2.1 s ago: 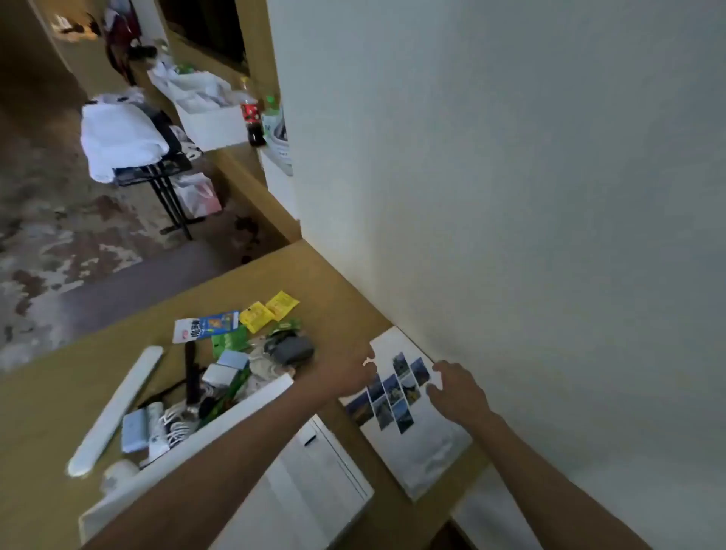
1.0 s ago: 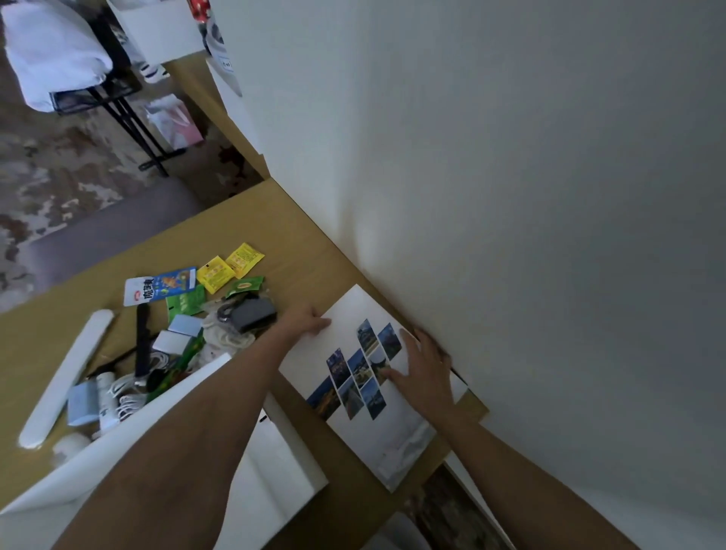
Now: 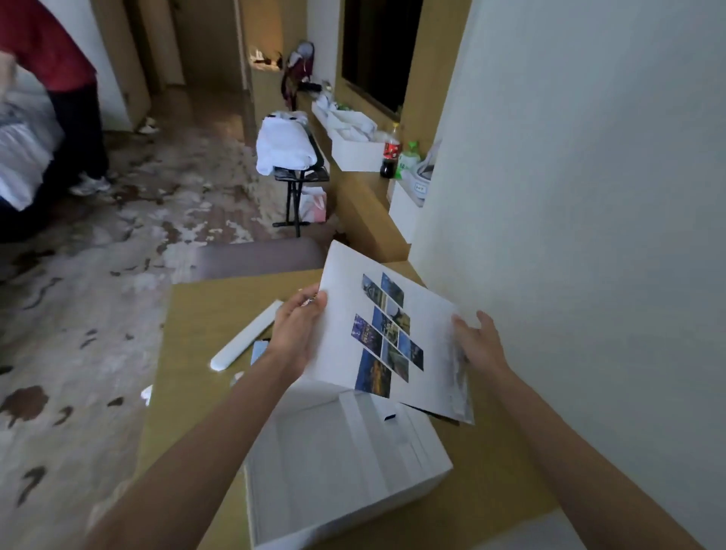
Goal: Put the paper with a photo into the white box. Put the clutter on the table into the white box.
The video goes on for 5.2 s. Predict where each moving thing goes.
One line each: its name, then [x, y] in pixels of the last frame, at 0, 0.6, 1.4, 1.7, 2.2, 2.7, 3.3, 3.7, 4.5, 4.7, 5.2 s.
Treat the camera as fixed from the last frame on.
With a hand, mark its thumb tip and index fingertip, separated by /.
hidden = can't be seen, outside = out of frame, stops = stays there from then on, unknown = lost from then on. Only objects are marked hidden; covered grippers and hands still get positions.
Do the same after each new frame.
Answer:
white paper with photo collage: [386, 335] [336, 411] [341, 439] [338, 445] [340, 452] [335, 460] stops
white rounded case: [241, 383] [241, 383] [241, 383] [241, 383] [241, 383] [241, 383] hidden hidden [235, 383] [216, 369] [239, 383]
small light blue box: [260, 350] [260, 350] [260, 350] [260, 350] [260, 350] [260, 350] [260, 350] [260, 350] [258, 362] [251, 350] [297, 410]
left hand: [326, 296]/[330, 294] [247, 383]/[235, 362] [256, 401]/[268, 376] [267, 395]/[278, 370] [257, 422]/[271, 390] [296, 464]/[303, 418] [284, 338]/[293, 338] [256, 362]/[263, 359] [254, 382]/[225, 377] [224, 361]/[213, 358] [246, 383]/[243, 375]
right hand: [453, 314]/[480, 309] [381, 326]/[389, 311] [382, 360]/[373, 339] [388, 369]/[379, 349] [385, 381]/[377, 384] [353, 431]/[340, 403] [345, 335]/[343, 340] [313, 352]/[313, 345] [255, 371]/[250, 347] [244, 359]/[246, 343] [283, 416]/[292, 402]

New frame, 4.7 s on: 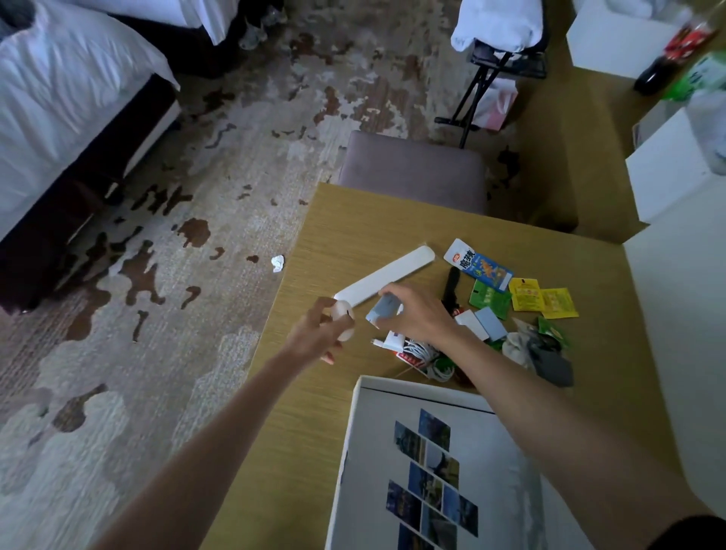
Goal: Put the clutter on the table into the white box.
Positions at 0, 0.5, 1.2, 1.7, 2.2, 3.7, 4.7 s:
white rounded case: [341, 321] [365, 384] [373, 434] [437, 458] [447, 464] stops
small light blue box: [383, 308] [424, 450] [350, 544] outside stops
small white box: [471, 325] [471, 325] [471, 325] [471, 325] [471, 325] [484, 309] [435, 532]
small light blue box: [490, 323] [490, 323] [490, 323] [490, 323] [490, 323] [534, 302] [496, 524]
left hand: [353, 320]/[342, 306] [374, 392]/[373, 374] [389, 453]/[379, 412] [444, 487]/[453, 439] [484, 427]/[482, 403] [489, 323]/[474, 299] outside/[461, 519]
right hand: [374, 320]/[381, 299] [408, 460]/[423, 439] outside/[352, 533] [497, 476]/[484, 467] [560, 410]/[552, 399] [536, 305]/[535, 300] outside/[495, 514]

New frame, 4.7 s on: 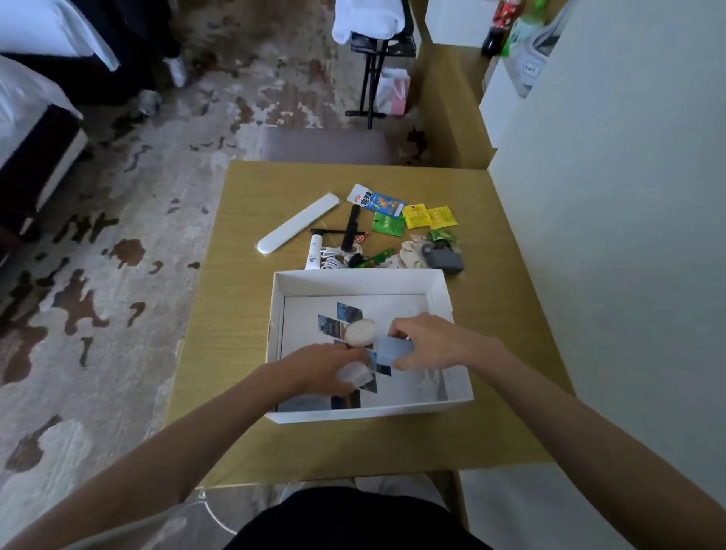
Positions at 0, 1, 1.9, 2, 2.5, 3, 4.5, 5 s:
small white box: [354, 373] [337, 398] stops
small light blue box: [392, 350] [374, 395] stops
white tube with black cap: [314, 251] [314, 251] [314, 251] [314, 251] [319, 246] [309, 246] hidden [281, 238]
green utility knife: [377, 259] [377, 259] [377, 259] [377, 259] [369, 264] [378, 257] [378, 240] [368, 241]
left hand: [355, 387]/[371, 359] [323, 389]/[329, 387] [322, 257]/[326, 256] [318, 260]/[319, 258] [331, 251]/[307, 239] [314, 251]/[304, 239] [294, 283]/[301, 284] [276, 252]/[270, 240]
right hand: [391, 364]/[390, 343] [372, 398]/[364, 388] [385, 252]/[373, 250] [384, 259]/[364, 252] [382, 265]/[373, 253] [393, 262]/[386, 253] [397, 244]/[385, 235] [370, 251]/[365, 237]

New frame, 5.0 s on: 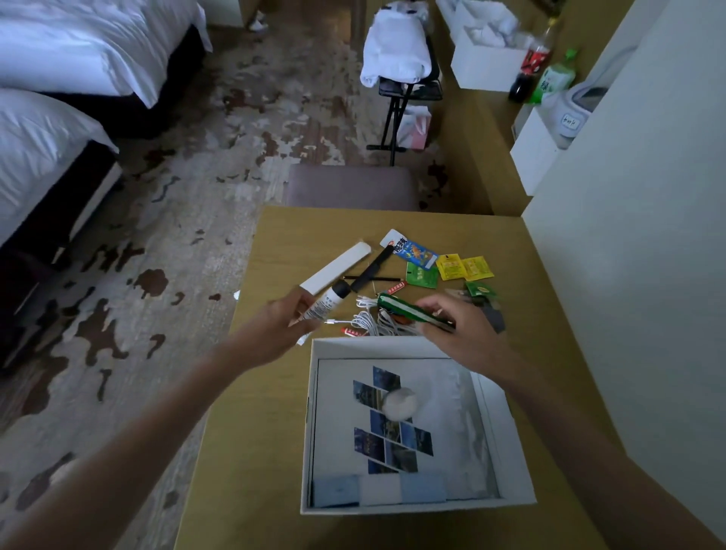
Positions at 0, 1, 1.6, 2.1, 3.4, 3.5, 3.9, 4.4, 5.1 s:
white tube with black cap: [322, 306] [389, 366] [433, 371] stops
green utility knife: [415, 313] [409, 412] stops
coiled white cable: [363, 323] [363, 323] [363, 323] [363, 323] [323, 264] [319, 268] [357, 322] [375, 370] [377, 373]
keys with blue and brown fobs: [401, 313] [401, 313] [401, 313] [391, 305] [383, 302] [384, 304] [403, 281] [434, 367] [425, 389]
left hand: [317, 322]/[312, 310] [378, 374]/[377, 356] [402, 354]/[419, 340] [334, 305]/[344, 301] [324, 280]/[316, 272] [320, 284]/[314, 273] [360, 340]/[351, 321] [367, 373]/[367, 355] [357, 390]/[380, 371]
right hand: [418, 325]/[412, 308] [448, 376]/[431, 363] [477, 341]/[462, 333] [393, 314]/[400, 315] [387, 305]/[395, 311] [386, 299]/[393, 308] [415, 261]/[409, 273] [424, 342]/[424, 357] [421, 407]/[418, 386]

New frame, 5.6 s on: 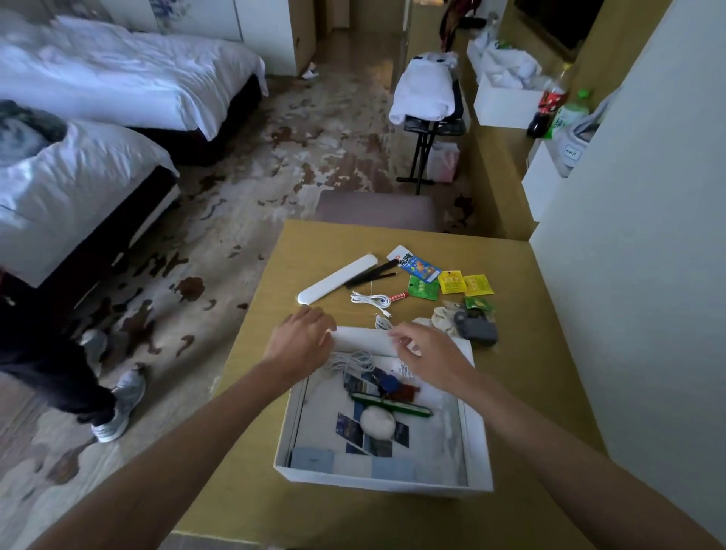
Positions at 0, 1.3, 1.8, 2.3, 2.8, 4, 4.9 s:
coiled white cable: [370, 301] [374, 288] [329, 303] [303, 345] [311, 350] [336, 368] [343, 384]
coiled white cable: [383, 323] [416, 286] [373, 305] [344, 380] [336, 374] [351, 377] [344, 373]
left hand: [328, 332]/[332, 328] [368, 292]/[371, 282] [322, 313]/[323, 294] [294, 354]/[297, 338] [299, 357]/[304, 340] [305, 403]/[337, 387] [323, 319]/[333, 310]
right hand: [396, 343]/[386, 335] [414, 282]/[414, 279] [383, 314]/[373, 304] [356, 394]/[340, 381] [348, 384]/[336, 364] [341, 396]/[346, 375] [374, 341]/[369, 332]

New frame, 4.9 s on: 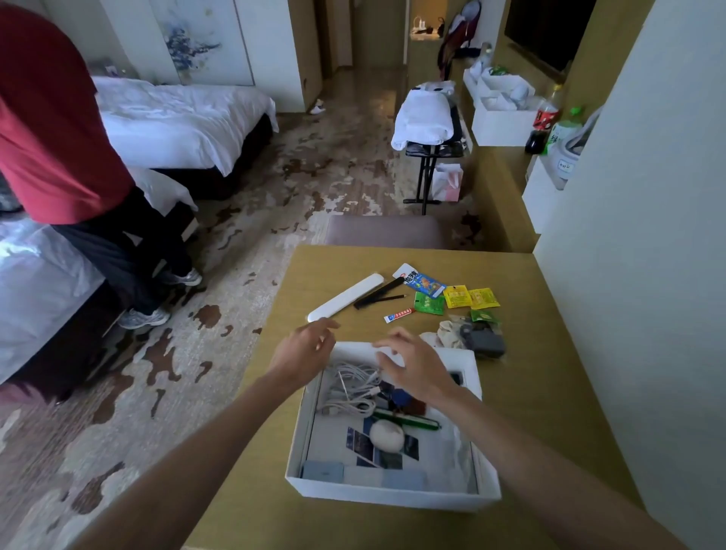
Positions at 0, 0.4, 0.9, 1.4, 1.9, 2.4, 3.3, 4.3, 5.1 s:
mini toothpaste tube: [398, 315] [398, 315] [392, 319] [402, 315] [418, 313] [436, 319] [413, 440] [405, 427] [405, 427]
thin black pencil: [382, 299] [382, 299] [385, 294] [388, 298] [386, 306] [390, 331] [373, 446] [388, 448] hidden
left hand: [329, 334]/[339, 325] [326, 310]/[334, 309] [365, 294]/[371, 293] [372, 296]/[374, 296] [373, 303]/[373, 301] [375, 336]/[378, 329] [360, 410]/[365, 412] [348, 321]/[358, 319] [343, 307]/[333, 296]
right hand: [379, 353]/[374, 345] [407, 311]/[399, 307] [400, 315]/[393, 307] [407, 314]/[404, 312] [418, 315]/[418, 313] [435, 326]/[429, 317] [411, 441]/[408, 435] [406, 318]/[405, 321] [367, 311]/[364, 300]

